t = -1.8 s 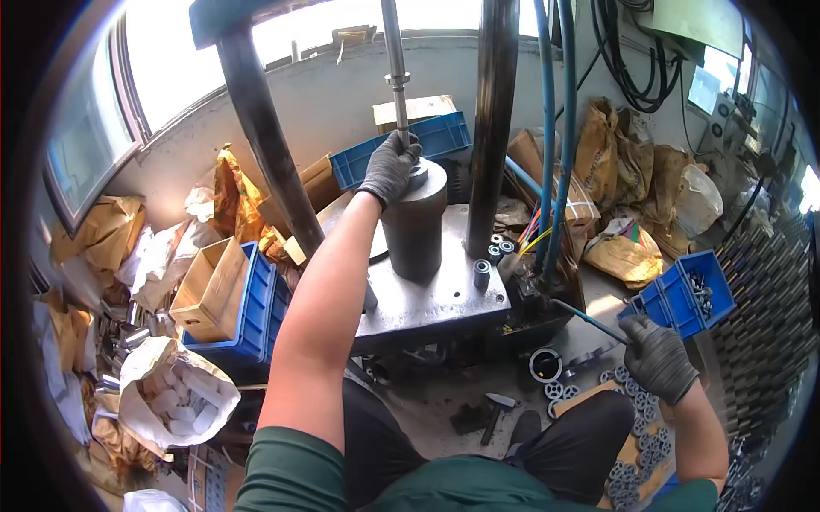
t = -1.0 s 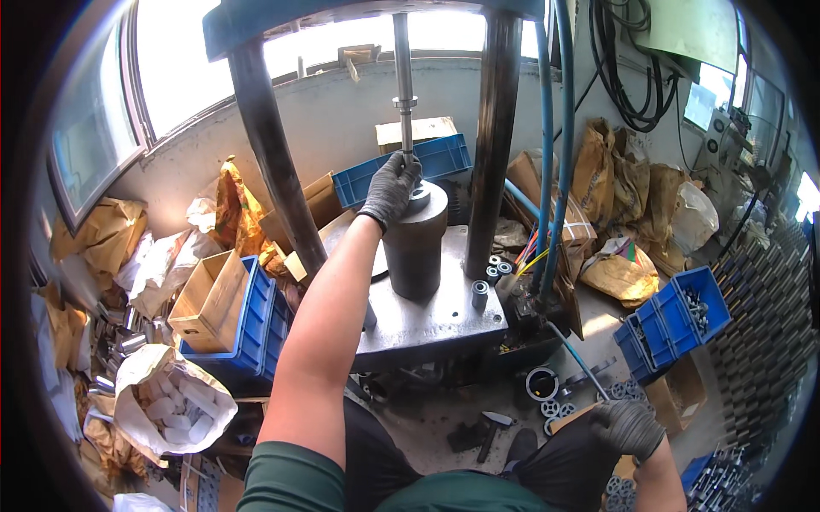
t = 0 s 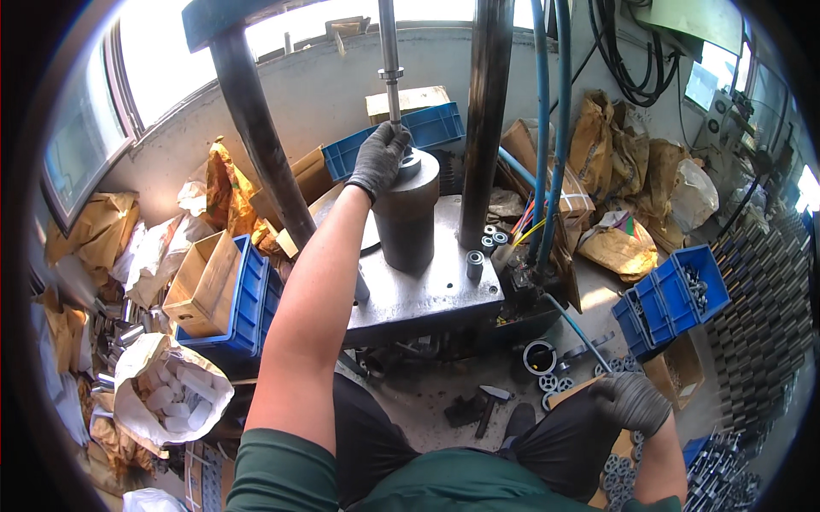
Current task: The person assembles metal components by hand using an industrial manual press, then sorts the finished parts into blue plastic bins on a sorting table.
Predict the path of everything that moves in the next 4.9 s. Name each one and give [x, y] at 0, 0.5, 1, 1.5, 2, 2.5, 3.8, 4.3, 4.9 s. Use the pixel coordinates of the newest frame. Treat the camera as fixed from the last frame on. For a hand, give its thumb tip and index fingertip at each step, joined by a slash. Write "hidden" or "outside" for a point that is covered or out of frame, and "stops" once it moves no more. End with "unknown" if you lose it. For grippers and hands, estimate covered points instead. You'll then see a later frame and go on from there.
blue press lever with ball knob: [579, 333] [587, 277] [575, 333] [574, 323] [578, 332] [589, 273] [574, 337] [575, 329] [578, 331]
long steel shaft with collar: [391, 74] [394, 75] [397, 74] [397, 79] [397, 82] [397, 84] [398, 95] [397, 102] [399, 108]
left hand: [408, 131]/[408, 137] [409, 130]/[409, 136] [410, 134]/[409, 140] [410, 138]/[409, 138] [411, 138]/[410, 140] [408, 125]/[409, 135] [390, 129]/[402, 131] [393, 137]/[406, 133] [394, 140]/[406, 134]
right hand: [600, 403]/[594, 392] [627, 216]/[626, 209] [593, 405]/[591, 393] [603, 384]/[597, 370] [601, 402]/[595, 390] [623, 205]/[631, 172] [589, 410]/[589, 406] [601, 392]/[596, 373] [599, 400]/[596, 385]

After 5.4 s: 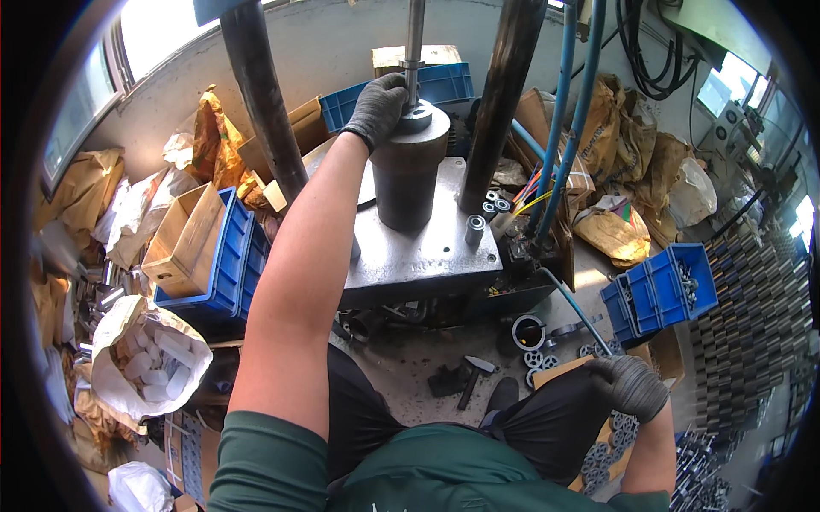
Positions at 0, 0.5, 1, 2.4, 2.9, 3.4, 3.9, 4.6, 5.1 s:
blue press lever with ball knob: [577, 310] [576, 295] [593, 239] [606, 253] [621, 308] [621, 308] [621, 308] [621, 308] [606, 279]
long steel shaft with collar: [413, 61] [413, 62] [409, 52] [413, 47] [413, 47] [413, 47] [407, 44] [348, 24] [394, 24]
small solid steel gear: [415, 116] [415, 116] [415, 116] [415, 116] [415, 116] [415, 116] [411, 120] [405, 80] [426, 85]
small steel spacer ring: [477, 223] [477, 223] [477, 223] [469, 225] [484, 257] [469, 185] [465, 147] [500, 229] hidden
left hand: [404, 95]/[418, 88] [404, 96]/[417, 90] [413, 75]/[414, 83] [469, 235]/[465, 225] [487, 254]/[483, 245] [427, 144]/[422, 128] [408, 60]/[412, 78] [353, 29]/[376, 45] [390, 23]/[405, 46]
right hand: [596, 381]/[591, 366] [617, 340]/[615, 325] [657, 151]/[657, 152] [654, 191]/[654, 171] [601, 328]/[616, 306] [462, 201]/[470, 180] [460, 160]/[466, 149] [511, 242]/[509, 230] [632, 282]/[637, 268]

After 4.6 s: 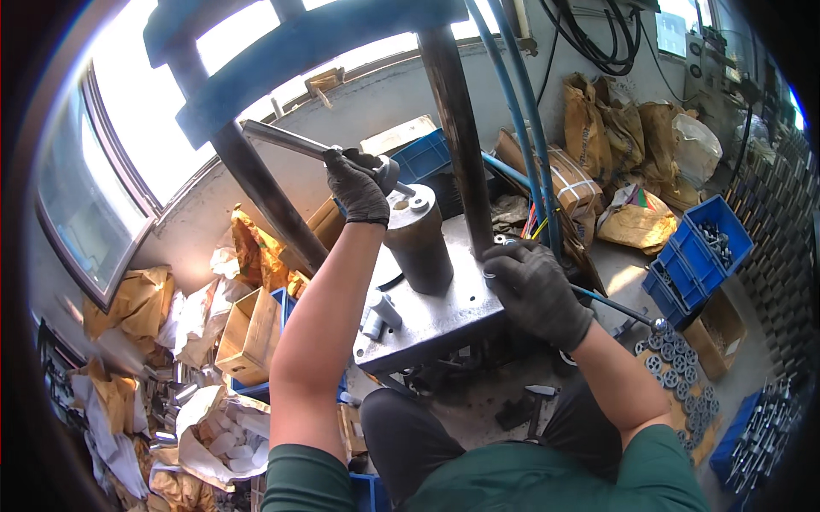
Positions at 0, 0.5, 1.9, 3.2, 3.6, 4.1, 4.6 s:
blue press lever with ball knob: [615, 305] [597, 281] [588, 295] [600, 318] [597, 311] [592, 293] [592, 274]
long steel shaft with collar: [323, 152] [355, 140] [384, 115] stops
small solid steel gear: [386, 175] [404, 172] [413, 158] stops
left hand: [330, 149]/[353, 154] [355, 135]/[375, 147] [380, 105]/[399, 126] [386, 103]/[403, 126] stops
right hand: [501, 280]/[495, 271] [626, 273]/[627, 259] [615, 343]/[608, 320] [633, 380]/[623, 369] [632, 374]/[623, 360] [635, 300]/[625, 281] [630, 237]/[618, 215]

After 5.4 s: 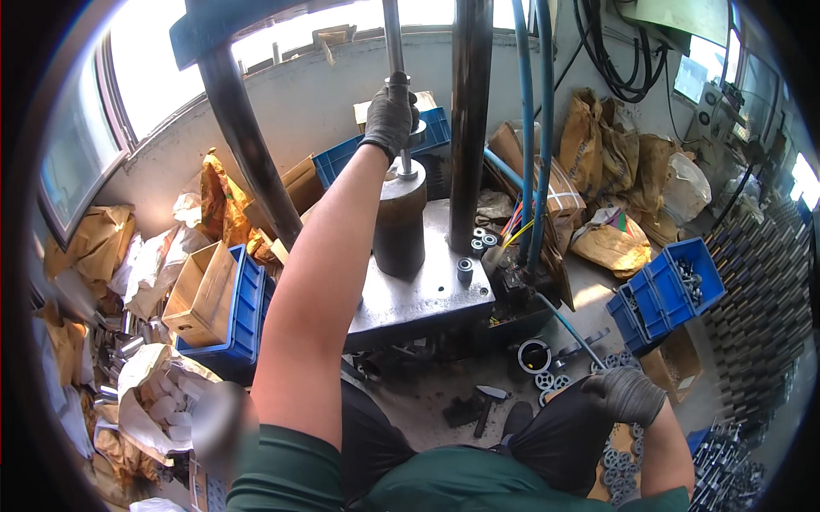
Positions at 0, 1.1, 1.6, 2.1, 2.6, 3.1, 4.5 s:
blue press lever with ball knob: [573, 332] [572, 325] [572, 325] [571, 322] [577, 270] [576, 272] [583, 316]
long steel shaft with collar: [398, 79] [398, 82] [398, 81] [397, 82] [396, 81] [388, 194] [545, 349]
small solid steel gear: [416, 132] [416, 133] [416, 132] [417, 133] [415, 134] [444, 243] [552, 374]
left hand: [399, 67]/[412, 96] [402, 70]/[412, 99] [399, 68]/[412, 98] [401, 70]/[412, 99] [395, 71]/[411, 101] [362, 178]/[402, 198] [464, 352]/[464, 345]
right hand: [593, 396]/[589, 387] [596, 389]/[589, 378] [596, 393]/[587, 381] [600, 379]/[593, 364] [609, 203]/[608, 196] [609, 213]/[607, 209] [579, 406]/[560, 377]

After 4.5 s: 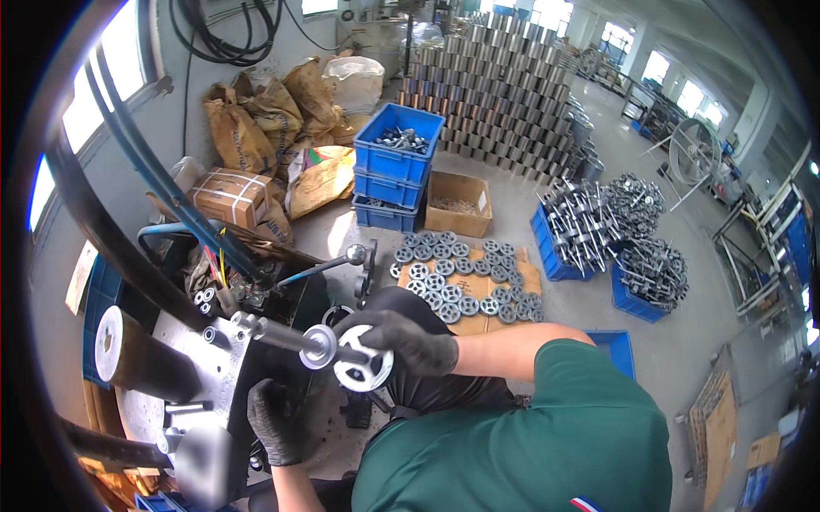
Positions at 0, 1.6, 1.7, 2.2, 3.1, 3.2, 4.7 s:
left hand: [279, 390]/[275, 386] [256, 417]/[252, 411] [229, 476]/[223, 469] outside outside outside unknown
right hand: [363, 342]/[333, 337] [412, 261]/[407, 257] [370, 264]/[360, 269] [337, 310]/[338, 311] [333, 304]/[331, 302] [332, 304]/[331, 303] [329, 307]/[327, 308]

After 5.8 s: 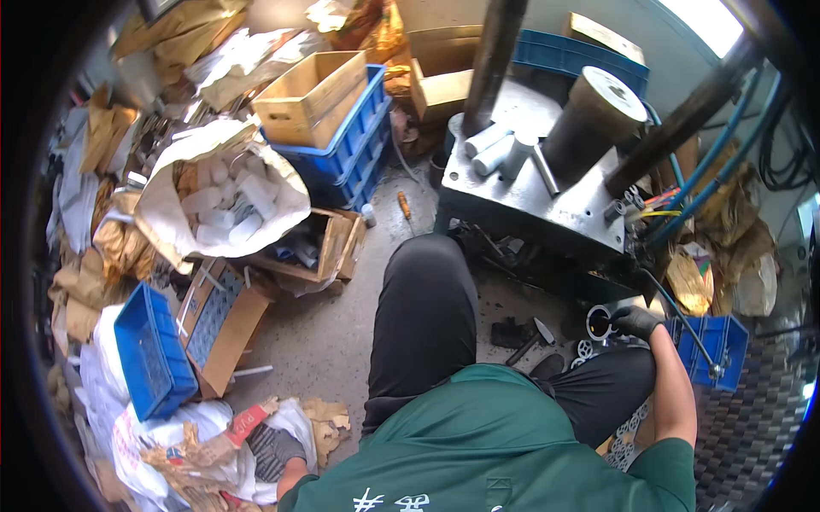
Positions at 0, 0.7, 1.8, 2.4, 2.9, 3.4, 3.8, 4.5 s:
slim stepped steel shaft: hidden [255, 273] [459, 123] [579, 224] [595, 236] [605, 288] [634, 410] [605, 423]
left hand: [292, 436]/[286, 434] [241, 298]/[238, 297] [491, 156]/[481, 131] [567, 241]/[568, 238] [574, 259]/[574, 248] [566, 285]/[574, 276] [549, 275]/[542, 273] [515, 289]/[520, 281]
right hand: [613, 324]/[610, 324] [605, 309]/[599, 304] [618, 236]/[623, 221] [620, 213]/[621, 206] [632, 219]/[632, 204] [609, 272]/[598, 277] [635, 400]/[630, 400] [607, 419]/[603, 422]

